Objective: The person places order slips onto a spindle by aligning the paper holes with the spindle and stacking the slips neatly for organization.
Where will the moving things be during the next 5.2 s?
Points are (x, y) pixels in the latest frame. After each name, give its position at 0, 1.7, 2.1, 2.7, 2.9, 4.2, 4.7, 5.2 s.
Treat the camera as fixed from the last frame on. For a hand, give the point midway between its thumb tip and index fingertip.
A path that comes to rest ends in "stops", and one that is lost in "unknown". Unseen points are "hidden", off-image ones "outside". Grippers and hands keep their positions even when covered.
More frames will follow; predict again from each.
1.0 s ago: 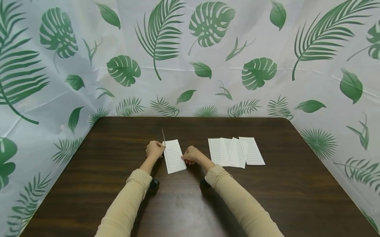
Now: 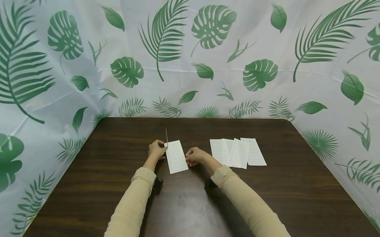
white lined order slip: (254, 151) (254, 154) (253, 152) (252, 152) (254, 152) (254, 149) (253, 148) (248, 143)
right hand: (192, 158) (248, 146) (263, 151) (264, 155) (264, 155) (266, 152) (268, 151) unknown

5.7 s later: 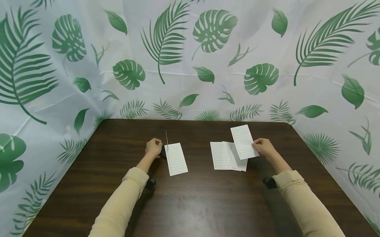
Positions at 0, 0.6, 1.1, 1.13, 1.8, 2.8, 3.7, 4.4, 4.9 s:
white lined order slip: (245, 142) (234, 137) (225, 139) (224, 139) (209, 143) (197, 138) (181, 134) (177, 134) (176, 134)
left hand: (168, 142) (165, 140) (180, 144) (182, 145) (205, 145) (198, 137) (178, 126) (175, 125) (172, 124)
right hand: (259, 146) (247, 140) (238, 142) (237, 142) (223, 146) (212, 145) (197, 141) (192, 141) (190, 141)

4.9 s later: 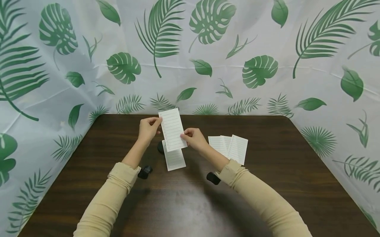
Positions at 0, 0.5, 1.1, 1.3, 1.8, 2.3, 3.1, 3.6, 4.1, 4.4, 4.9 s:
white lined order slip: (173, 130) (172, 133) (172, 135) (172, 135) (173, 135) (172, 136) (173, 142) (173, 147) (173, 151) stops
left hand: (169, 119) (170, 122) (169, 124) (169, 123) (170, 123) (169, 124) (169, 132) (169, 137) (170, 141) stops
right hand: (188, 136) (187, 140) (186, 142) (186, 142) (186, 142) (186, 142) (186, 148) (187, 153) (189, 158) stops

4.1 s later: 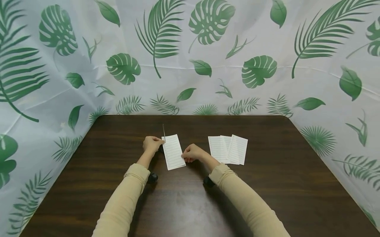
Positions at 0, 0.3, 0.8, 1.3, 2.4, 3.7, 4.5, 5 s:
right hand: (189, 158) (189, 158) (189, 159) (190, 158) (194, 151) (244, 147) stops

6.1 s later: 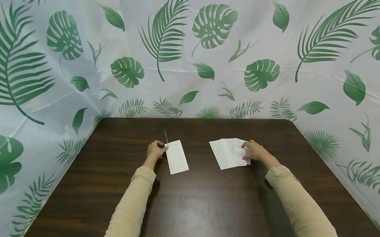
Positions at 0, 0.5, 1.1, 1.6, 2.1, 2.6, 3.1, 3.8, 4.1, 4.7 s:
white lined order slip: (240, 151) (241, 151) (240, 148) (241, 146) (239, 146) (237, 142) (227, 141) (211, 140) (208, 136) (194, 142)
left hand: (172, 146) (172, 146) (171, 146) (172, 145) (171, 146) (171, 146) (169, 144) (166, 139) (164, 135) (184, 137)
right hand: (248, 153) (249, 152) (251, 150) (247, 147) (252, 147) (248, 144) (237, 143) (222, 139) (218, 137) (206, 142)

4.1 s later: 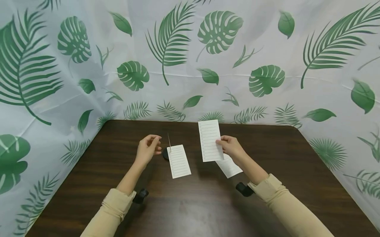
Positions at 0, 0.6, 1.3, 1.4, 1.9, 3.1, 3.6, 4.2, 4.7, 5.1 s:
white lined order slip: (211, 140) (197, 146) (186, 145) (186, 145) (179, 137) (178, 140) (178, 139) (178, 149) (178, 157) (178, 158)
left hand: (168, 138) (187, 141) (184, 140) (183, 139) (177, 128) (175, 131) (175, 131) (175, 141) (174, 148) (175, 146)
right hand: (221, 141) (209, 146) (200, 147) (199, 146) (193, 139) (191, 141) (191, 141) (189, 150) (192, 160) (193, 159)

